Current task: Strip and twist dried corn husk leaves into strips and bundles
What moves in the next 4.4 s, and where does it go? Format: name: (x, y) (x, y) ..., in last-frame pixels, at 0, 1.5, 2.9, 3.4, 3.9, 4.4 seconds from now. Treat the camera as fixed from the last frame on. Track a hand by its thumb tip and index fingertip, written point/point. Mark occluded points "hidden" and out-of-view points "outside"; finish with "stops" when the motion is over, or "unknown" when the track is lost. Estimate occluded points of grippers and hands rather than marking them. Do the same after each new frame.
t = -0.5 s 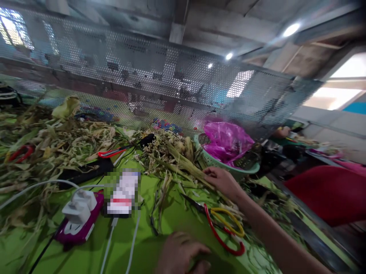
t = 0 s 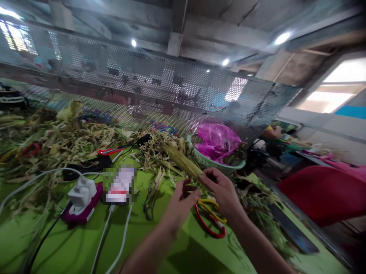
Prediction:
pale green corn husk: (185, 164) (195, 167) (192, 169) stops
left hand: (200, 190)/(194, 182) (191, 183)/(191, 178) (191, 186)/(192, 182) stops
right hand: (199, 175)/(202, 177) (198, 185)/(198, 182) (194, 186)/(195, 190) stops

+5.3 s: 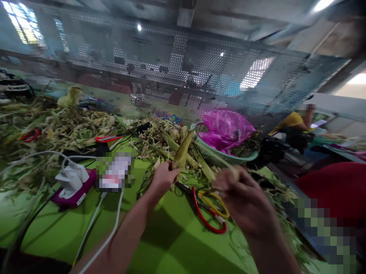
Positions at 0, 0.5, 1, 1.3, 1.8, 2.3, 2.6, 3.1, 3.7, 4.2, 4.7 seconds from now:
pale green corn husk: (182, 152) (189, 155) (202, 158) (199, 156) (198, 156) (196, 156) (197, 156) (201, 171) (221, 156) (196, 154) (193, 156)
left hand: (180, 171)/(179, 171) (180, 170)/(178, 169) (189, 177)/(188, 172) (191, 175)/(189, 172) (189, 176)/(190, 174) (189, 175)/(188, 175) (190, 175)/(189, 175) (180, 165)/(176, 167) (181, 167)/(181, 167) (185, 168)/(182, 169) (183, 170)/(183, 172)

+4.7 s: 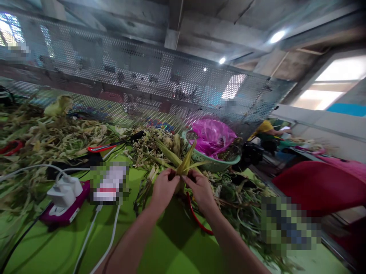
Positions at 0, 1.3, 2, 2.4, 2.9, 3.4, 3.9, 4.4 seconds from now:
pale green corn husk: (186, 162) hidden (214, 169) (218, 167) (216, 168) (227, 167) (215, 168) (212, 173)
narrow green corn husk: (169, 154) (169, 154) (169, 154) (169, 154) (169, 154) (180, 163) (185, 169) (190, 162)
left hand: (178, 176)/(178, 178) (174, 170)/(169, 173) (173, 165)/(170, 167) (178, 134)/(177, 140) (169, 168)/(173, 168) (172, 161)/(175, 160) (190, 177)/(190, 177) (194, 188)/(190, 181)

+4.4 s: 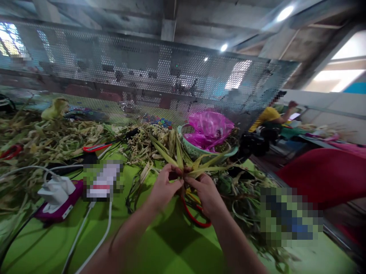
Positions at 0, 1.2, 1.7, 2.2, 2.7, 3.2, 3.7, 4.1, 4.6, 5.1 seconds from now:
pale green corn husk: (200, 166) (200, 173) (199, 173) (198, 171) (198, 170) (196, 175) (191, 169) (188, 166) (184, 161) (187, 166)
narrow green corn husk: (179, 156) (189, 157) (192, 158) (188, 157) (183, 159) (177, 163) (159, 149) (169, 150) (179, 149) (178, 153)
left hand: (183, 181)/(179, 175) (178, 173)/(176, 176) (178, 170)/(174, 174) (177, 176)/(176, 176) (176, 176)/(179, 176) (171, 171)/(168, 172) (160, 163)/(158, 166) (165, 166)/(165, 167) (168, 163)/(162, 168) (168, 168)/(169, 170)
right hand: (183, 176)/(184, 172) (182, 177)/(183, 177) (182, 176)/(185, 177) (181, 176)/(182, 177) (179, 177)/(179, 175) (174, 180)/(178, 178) unknown

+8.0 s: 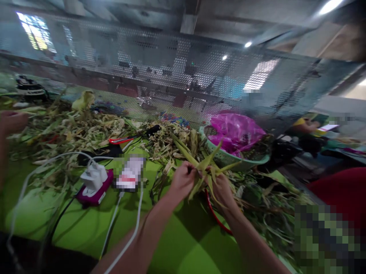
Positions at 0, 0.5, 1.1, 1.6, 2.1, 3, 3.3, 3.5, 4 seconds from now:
pale green corn husk: (215, 171) (222, 178) (236, 173) (216, 171) (219, 169) (194, 160) (187, 156) (192, 157) (191, 159)
narrow green corn husk: (206, 161) (195, 162) (189, 157) (193, 161) hidden hidden hidden hidden hidden
left hand: (196, 170)/(194, 172) (188, 166)/(187, 167) (194, 165)/(191, 168) (189, 163)/(187, 159) (208, 193)/(213, 174) (193, 163)/(194, 166) (191, 159)/(196, 163) (200, 165)/(205, 169) (196, 161)/(195, 164)
right hand: (197, 174)/(203, 174) (201, 175)/(203, 174) (216, 178)/(215, 174) (201, 173)/(200, 172) (207, 174)/(207, 174) (208, 175)/(209, 168) (198, 179)/(194, 178) (198, 180)/(192, 173) (198, 179)/(197, 180)

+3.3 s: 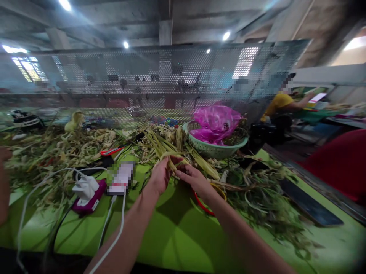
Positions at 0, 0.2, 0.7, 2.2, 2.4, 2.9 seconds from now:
pale green corn husk: (166, 153) (169, 153) (169, 155) (171, 154) (170, 155) (175, 153)
left hand: (170, 155)/(175, 158) (177, 159)/(183, 162) (173, 156)/(175, 159) (176, 158)/(183, 161) (176, 158)/(179, 160) (173, 155)/(174, 156)

